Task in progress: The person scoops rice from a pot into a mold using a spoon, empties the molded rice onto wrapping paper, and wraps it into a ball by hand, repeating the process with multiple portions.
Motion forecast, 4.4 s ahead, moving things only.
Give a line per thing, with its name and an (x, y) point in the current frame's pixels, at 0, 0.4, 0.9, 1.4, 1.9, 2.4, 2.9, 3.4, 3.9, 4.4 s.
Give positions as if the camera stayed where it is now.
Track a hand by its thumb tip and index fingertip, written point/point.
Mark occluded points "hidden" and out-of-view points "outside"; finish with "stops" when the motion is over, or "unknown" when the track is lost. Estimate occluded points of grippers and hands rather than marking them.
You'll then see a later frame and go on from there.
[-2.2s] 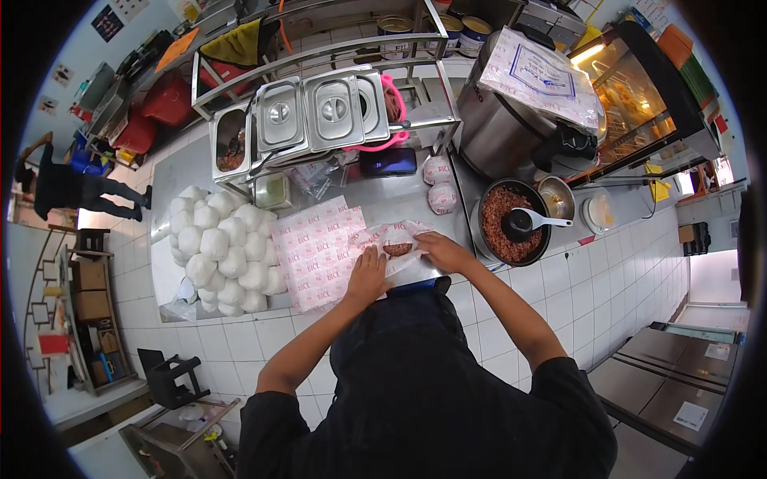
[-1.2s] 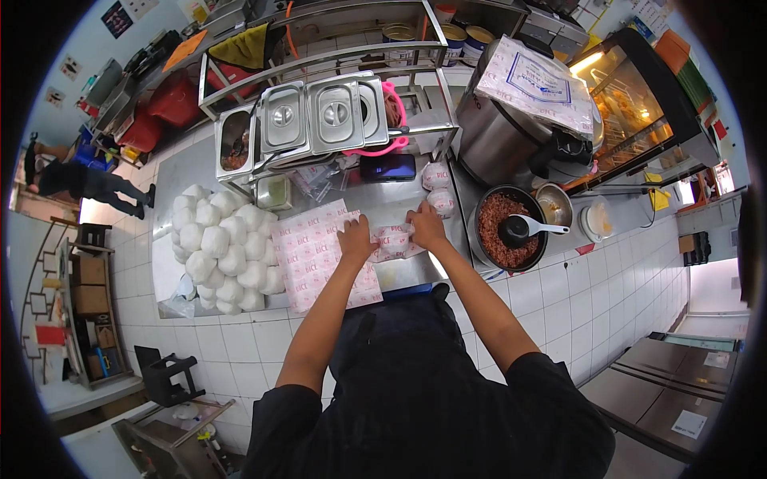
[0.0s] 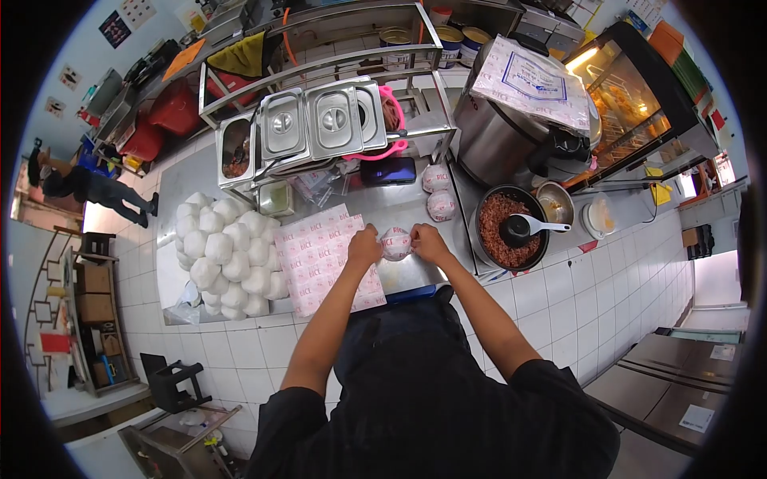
red rice ball in printed paper wrapper: (395, 244) (397, 247) (386, 249) (390, 258) (392, 256) (401, 265) (443, 231) (449, 232) stops
left hand: (377, 244)/(374, 239) (384, 244)/(383, 239) (382, 245)/(386, 236) (369, 239)/(395, 240) (372, 237)/(391, 241) (387, 242)/(400, 249) (442, 248)/(432, 222) (445, 250)/(439, 221) (511, 251)/(520, 218) (315, 311)/(314, 305)
right hand: (414, 244)/(412, 238) (414, 247)/(412, 238) (402, 250)/(403, 241) (402, 256)/(399, 249) (404, 242)/(417, 235) (402, 260)/(402, 256) (437, 224)/(455, 227) (447, 246)/(463, 232) (548, 214)/(544, 206) (397, 293)/(393, 289)

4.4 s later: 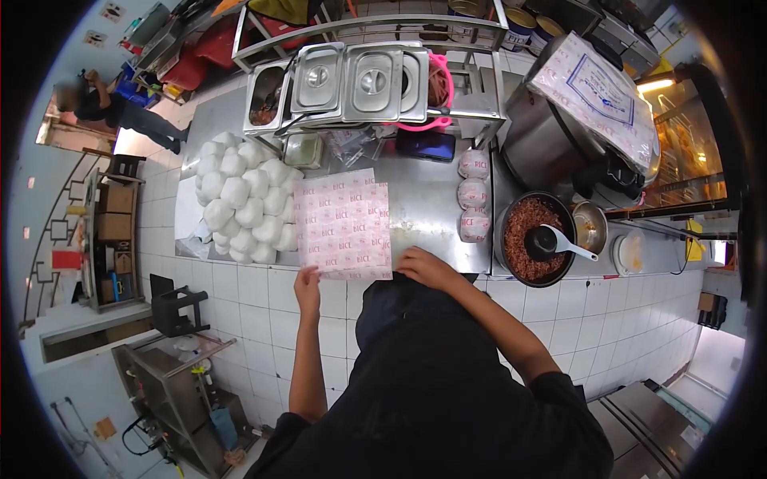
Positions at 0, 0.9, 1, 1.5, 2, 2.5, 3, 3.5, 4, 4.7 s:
printed wrapping paper sheet: (346, 230) (346, 233) (346, 233) (345, 234) (344, 234) (347, 217) (416, 212) (416, 207) (419, 211) (408, 231)
left hand: (319, 271)/(320, 265) (367, 279)/(371, 275) (369, 278)/(373, 273) (374, 274)/(377, 269) (373, 275)/(377, 269) (359, 270)/(358, 258) (361, 242)/(355, 231) (372, 237)/(365, 213) (358, 236)/(352, 212) (367, 239)/(367, 213)
right hand: (404, 274)/(400, 270) (385, 266)/(377, 258) (385, 267)/(376, 258) (386, 265)/(374, 255) (379, 261)/(376, 260) (403, 236)/(401, 233) (449, 249)/(448, 250) (446, 253)/(451, 251) (450, 255)/(453, 252) (446, 266)/(447, 262)

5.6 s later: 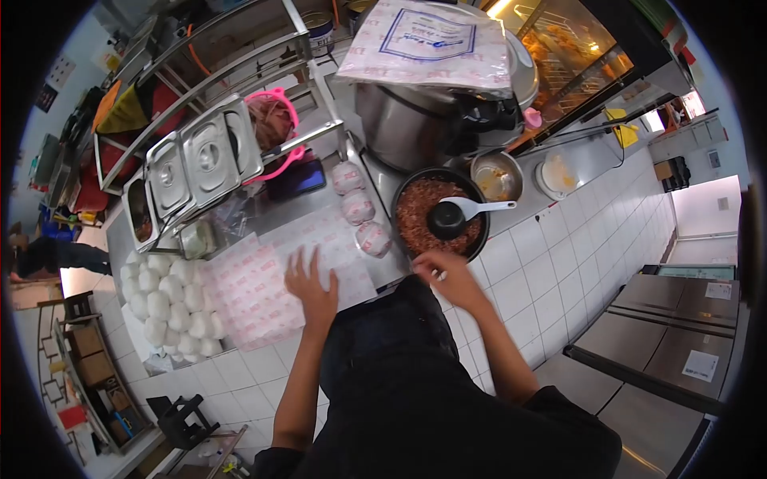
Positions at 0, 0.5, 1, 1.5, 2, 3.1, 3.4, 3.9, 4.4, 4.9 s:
small black rice mold: (446, 220) (450, 218) (416, 213) (432, 217) (444, 234) (423, 227) (410, 213) (420, 211) (424, 210) (426, 238)
white plastic rice spoon: (478, 207) (472, 207) (481, 224) (475, 236) (478, 236) (471, 198) (458, 198) (453, 222) (458, 234) (483, 210)
left hand: (336, 273)/(319, 248) (454, 237)/(453, 198) (440, 222)/(401, 189) (452, 233)/(431, 193) (449, 252)/(446, 213) (449, 240)/(412, 199) (436, 227)/(397, 189) (439, 227)/(403, 187) (441, 226)/(415, 180) (448, 254)/(419, 212)
right hand: (420, 270)/(421, 261) (475, 215)/(481, 200) (484, 212)/(484, 213) (475, 235)/(485, 230) (480, 234)/(485, 229) (493, 219)/(490, 209) (471, 197)/(470, 192) (459, 222)/(453, 215) (458, 234)/(455, 229) (485, 211)/(490, 208)

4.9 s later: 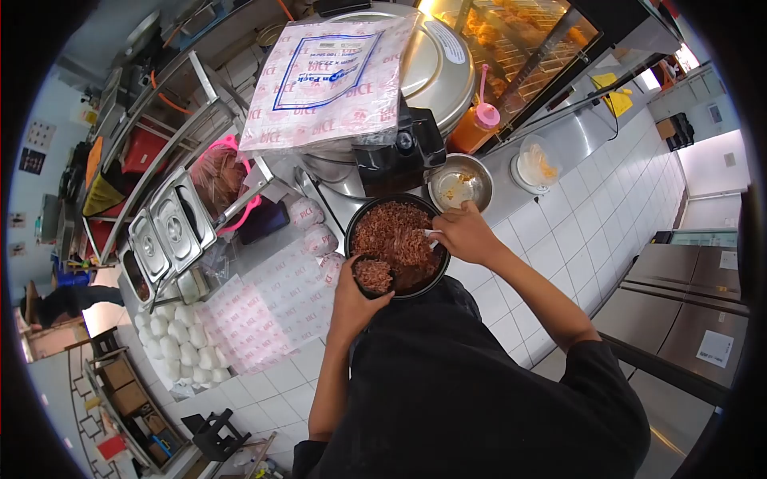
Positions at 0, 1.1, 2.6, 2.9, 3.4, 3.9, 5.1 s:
small black rice mold: (373, 275) (380, 259) (371, 274) (404, 247) (395, 255) (394, 258) (389, 253)
white plastic rice spoon: (433, 236) (443, 240) (432, 238) (423, 246) (452, 230) (422, 255) (429, 240)
left hand: (392, 292)/(359, 254) (397, 278)/(365, 237) (393, 291)/(357, 257) (424, 266)/(393, 230) (415, 276)/(383, 234) (411, 277)/(373, 238) (359, 240)/(380, 238)
right hand: (432, 239)/(440, 234) (447, 253)/(451, 248) (436, 235)/(442, 234) (440, 271)/(440, 260) (462, 240)/(467, 245) (436, 257)/(439, 262) (440, 245)/(444, 253)

